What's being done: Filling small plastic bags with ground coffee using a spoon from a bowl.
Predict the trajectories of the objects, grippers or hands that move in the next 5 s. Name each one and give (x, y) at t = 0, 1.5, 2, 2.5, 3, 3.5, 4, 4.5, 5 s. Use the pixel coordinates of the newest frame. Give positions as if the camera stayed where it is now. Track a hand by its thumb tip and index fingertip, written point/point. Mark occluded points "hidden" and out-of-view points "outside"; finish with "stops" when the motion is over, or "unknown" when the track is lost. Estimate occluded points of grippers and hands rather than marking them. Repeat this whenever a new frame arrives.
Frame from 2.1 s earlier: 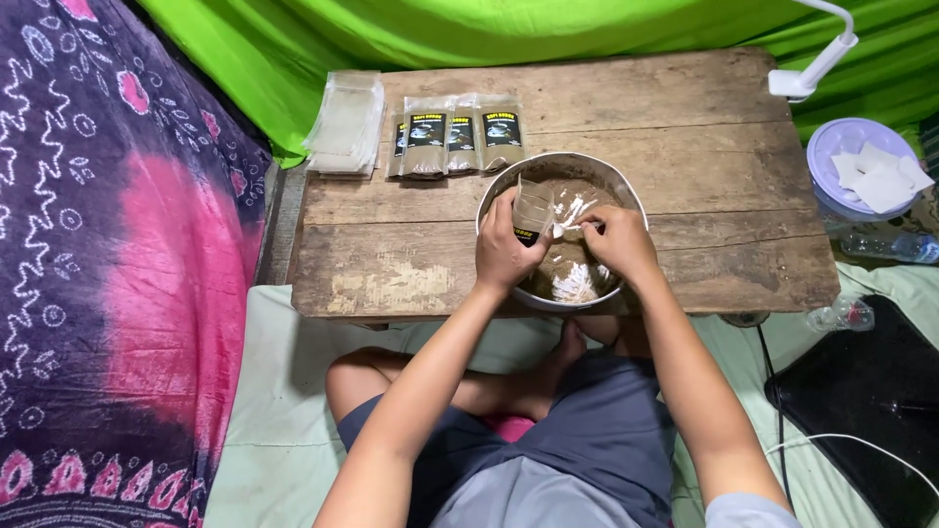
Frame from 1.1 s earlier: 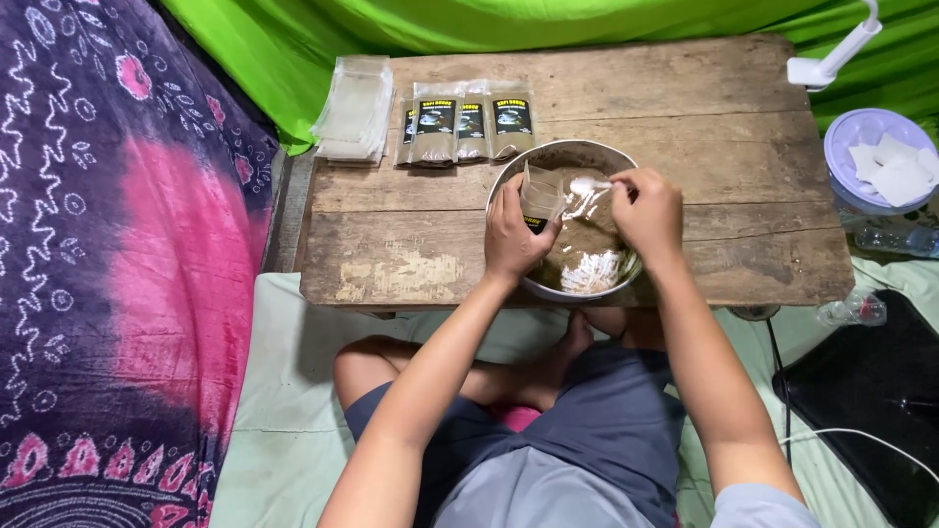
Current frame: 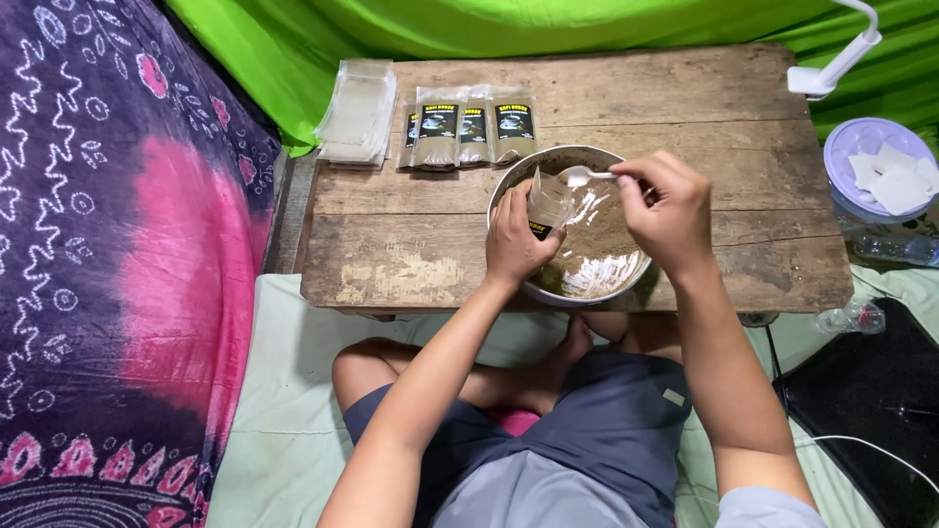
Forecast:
clear plastic coffee bag with black label: (547, 205) (544, 206) (551, 208) (493, 215) (467, 254) (451, 263) (440, 264) (430, 267) (429, 264)
small white plastic spoon: (596, 176) (593, 201) (591, 182) (610, 193) (531, 217) (481, 239) (457, 258) (448, 250) (443, 251)
left hand: (564, 231)/(536, 183) (561, 228)/(530, 182) (566, 235)/(539, 184) (531, 222)/(479, 173) (498, 265)/(447, 224) (477, 272)/(437, 232) (463, 273)/(434, 235) (454, 275)/(422, 234) (452, 272)/(417, 232)
right hand: (625, 178)/(610, 172) (608, 203)/(598, 201) (622, 186)/(607, 179) (639, 196)/(631, 191) (557, 217)/(552, 212) (506, 233)/(503, 230) (474, 257)/(474, 259) (464, 246)/(455, 245) (455, 248)/(450, 252)

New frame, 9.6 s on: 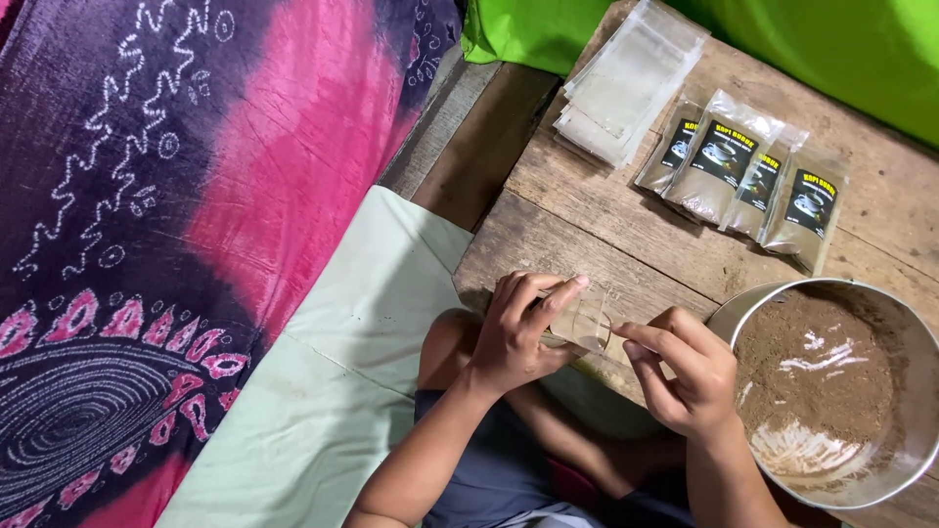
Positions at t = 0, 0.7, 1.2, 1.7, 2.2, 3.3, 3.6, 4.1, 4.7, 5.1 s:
clear plastic coffee bag with black label: (581, 321) (584, 320) (584, 324) (586, 324) (586, 328) (605, 329) (659, 365) (764, 350) (739, 325) (725, 309)
small white plastic spoon: (609, 329) (612, 331) (616, 330) (612, 340) (613, 334) (632, 336) (671, 363) (800, 332) (746, 356) (719, 352)
left hand: (598, 342)/(584, 277) (602, 345)/(588, 278) (602, 347)/(585, 280) (602, 350)/(590, 281) (605, 353)/(593, 285) (623, 355)/(611, 284) (671, 387)/(674, 312) (806, 387)/(779, 294) (762, 353)/(763, 280) (751, 341)/(745, 263)
right hand: (632, 347)/(619, 328) (635, 351)/(621, 329) (640, 348)/(632, 330) (636, 358)/(627, 343) (635, 351)/(621, 336) (657, 364)/(648, 344) (695, 397)/(685, 374) (823, 353)/(814, 340) (755, 358)/(741, 348) (729, 360)/(711, 350)

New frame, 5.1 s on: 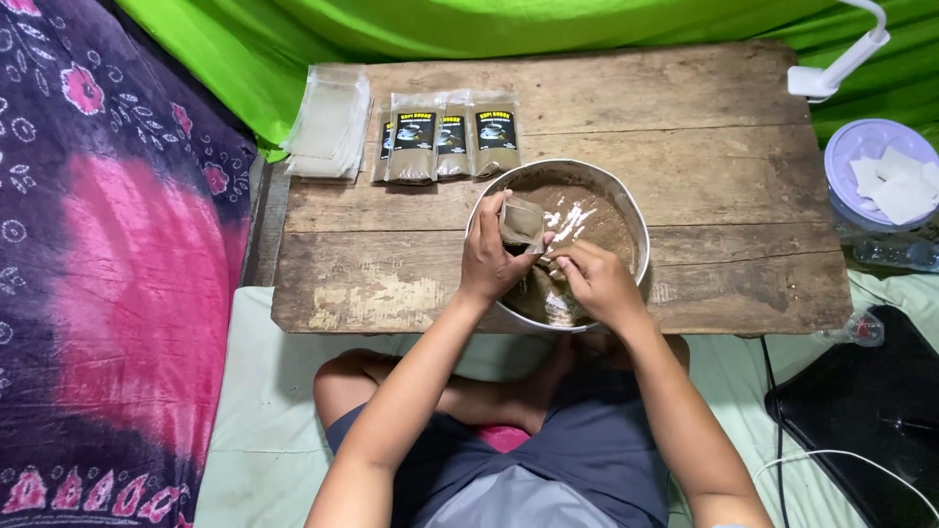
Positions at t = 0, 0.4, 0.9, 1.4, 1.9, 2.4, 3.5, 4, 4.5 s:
clear plastic coffee bag with black label: (521, 227) (529, 230) (534, 229) (532, 228) (538, 234) (550, 239) stops
small white plastic spoon: (555, 260) (568, 256) (565, 253) (574, 246) (575, 245) (643, 215) (580, 243) (576, 244) (595, 234)
left hand: (552, 238)/(510, 192) (551, 243)/(515, 199) (552, 244)/(518, 195) (551, 239)/(515, 193) (555, 247)/(524, 200) (561, 256)/(537, 202) stops
right hand: (563, 261)/(552, 262) (578, 249)/(572, 255) (573, 245)/(564, 254) (584, 240)/(575, 244) (589, 239)/(573, 242) (675, 211)/(659, 205) (593, 239)/(584, 244) (584, 241)/(577, 244) (620, 233)/(604, 229)

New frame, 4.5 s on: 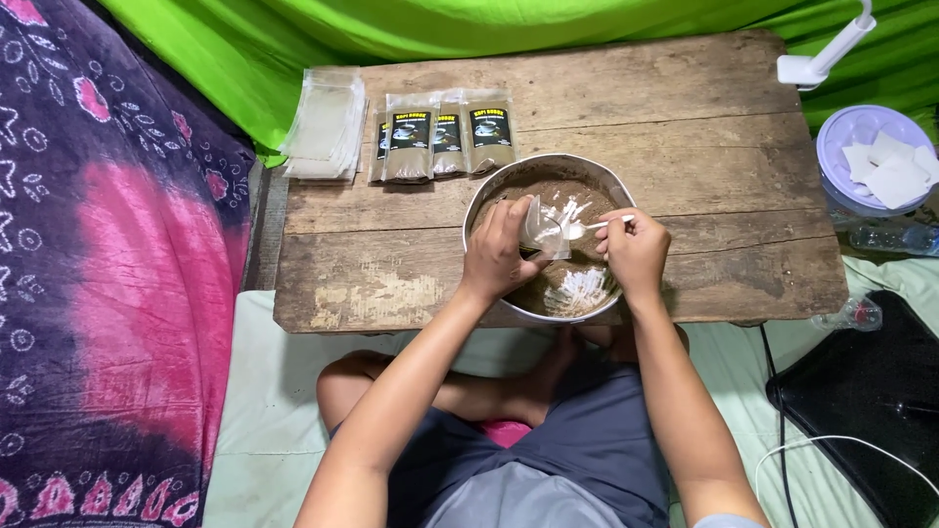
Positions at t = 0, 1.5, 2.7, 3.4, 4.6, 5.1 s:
small white plastic spoon: (593, 226) (582, 240) (620, 214) (594, 219) (571, 243) (572, 244)
right hand: (617, 224)/(602, 221) (590, 235)/(580, 239) (649, 208)/(633, 206) (620, 218)/(605, 221) (575, 241)/(566, 247) (578, 240)/(566, 244)

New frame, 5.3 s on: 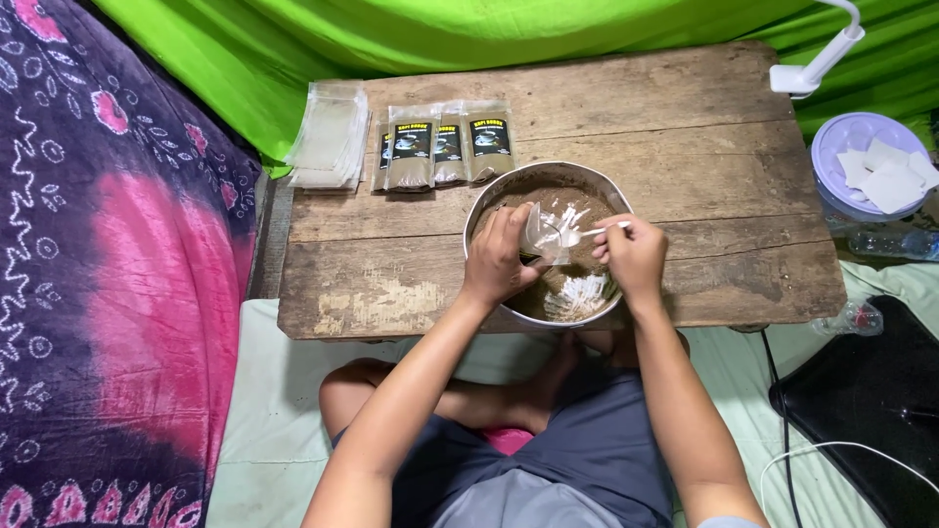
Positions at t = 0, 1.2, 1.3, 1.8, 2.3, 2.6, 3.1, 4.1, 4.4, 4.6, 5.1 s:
clear plastic coffee bag with black label: (544, 238) (545, 240) (545, 240) (544, 239) (542, 239) (543, 240) (539, 237) (529, 236) (529, 237) (530, 236) (522, 234)
small white plastic spoon: (591, 233) (584, 238) (580, 241) (570, 227) (579, 224) (625, 202) (583, 223) (557, 237) (583, 221) (609, 211) (623, 209)
left hand: (553, 258)/(531, 205) (558, 258)/(530, 206) (555, 259)/(530, 207) (552, 259)/(530, 207) (553, 257)/(529, 208) (557, 259)/(530, 208) (555, 259)/(524, 206) (545, 247)/(513, 206) (545, 249)/(515, 206) (547, 251)/(518, 206) (544, 247)/(509, 202)
right hand: (612, 228)/(595, 225) (601, 232)/(588, 233) (591, 236)/(583, 238) (574, 230)/(563, 234) (594, 217)/(579, 215) (654, 198)/(639, 194) (605, 227)/(590, 230) (566, 236)/(554, 241) (603, 220)/(587, 215) (637, 203)/(622, 203) (652, 207)/(635, 207)

